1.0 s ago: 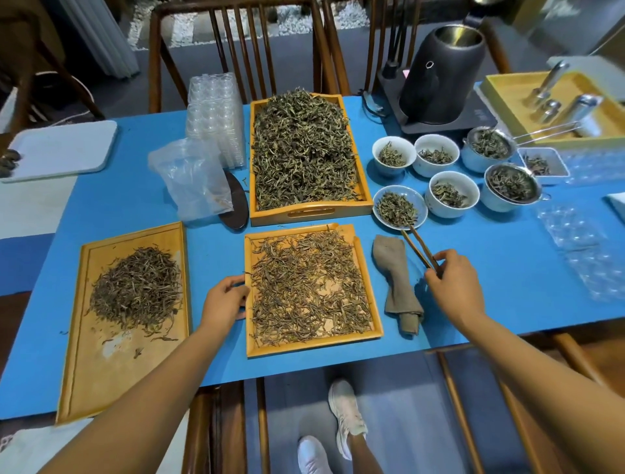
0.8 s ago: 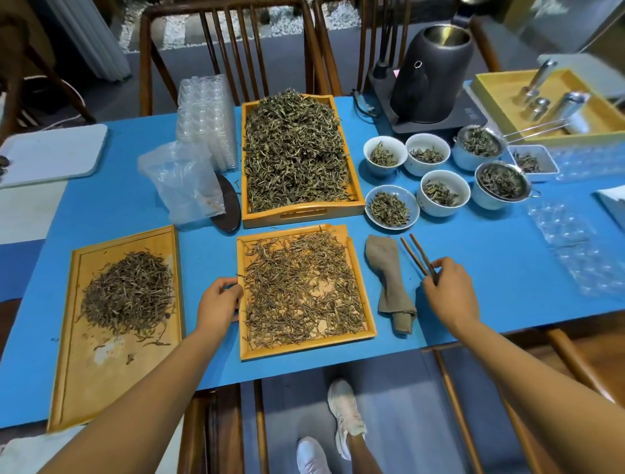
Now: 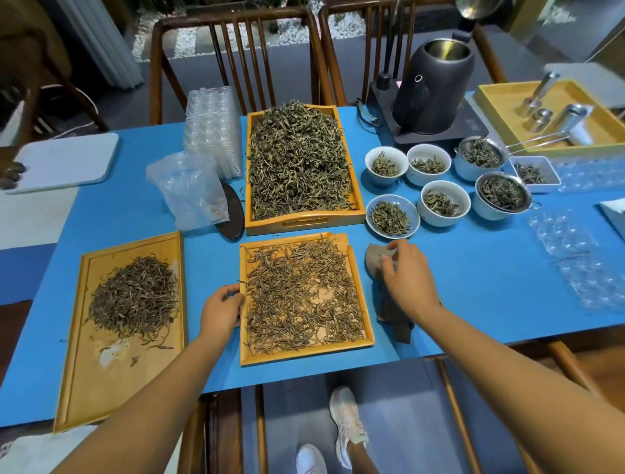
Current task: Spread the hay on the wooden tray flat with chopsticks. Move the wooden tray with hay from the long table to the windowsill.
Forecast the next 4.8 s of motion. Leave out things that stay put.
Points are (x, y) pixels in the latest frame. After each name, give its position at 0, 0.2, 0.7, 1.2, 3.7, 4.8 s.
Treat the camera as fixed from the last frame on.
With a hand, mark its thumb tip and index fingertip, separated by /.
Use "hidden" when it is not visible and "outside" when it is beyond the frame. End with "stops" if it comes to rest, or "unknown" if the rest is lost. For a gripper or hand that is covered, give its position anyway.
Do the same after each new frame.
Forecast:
right hand: (387, 253)/(389, 248) (357, 258)/(360, 253) (352, 273)/(361, 271) (359, 270)/(361, 274) unknown

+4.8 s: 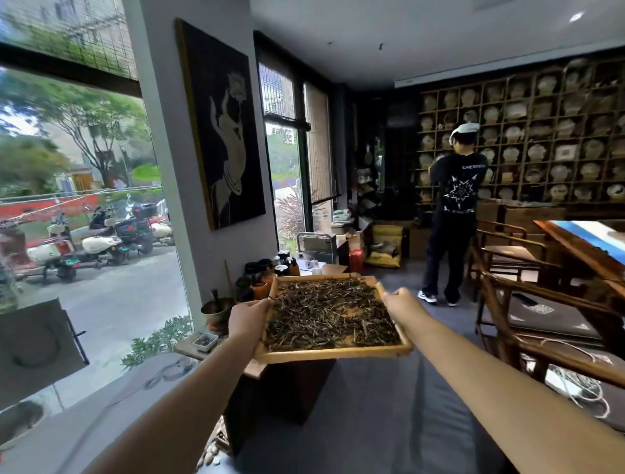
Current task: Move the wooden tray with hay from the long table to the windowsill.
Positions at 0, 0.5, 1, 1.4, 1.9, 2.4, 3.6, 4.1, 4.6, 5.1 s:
square wooden tray with hay: (330, 315) (304, 268) (280, 242) (262, 244) (245, 265) (240, 294) (253, 348) stops
left hand: (272, 299)/(276, 305) (265, 256)/(267, 261) (250, 235)/(253, 239) (233, 239)/(238, 243) (222, 265)/(219, 269) (215, 300)/(212, 304) (231, 362)/(231, 372) (231, 367)/(232, 378) (231, 366)/(233, 375) (230, 360)/(228, 366)
right hand: (384, 291)/(390, 298) (340, 250)/(344, 256) (306, 230)/(310, 235) (279, 229)/(284, 235) (258, 249)/(260, 254) (250, 278)/(251, 282) (261, 330)/(264, 332) stops

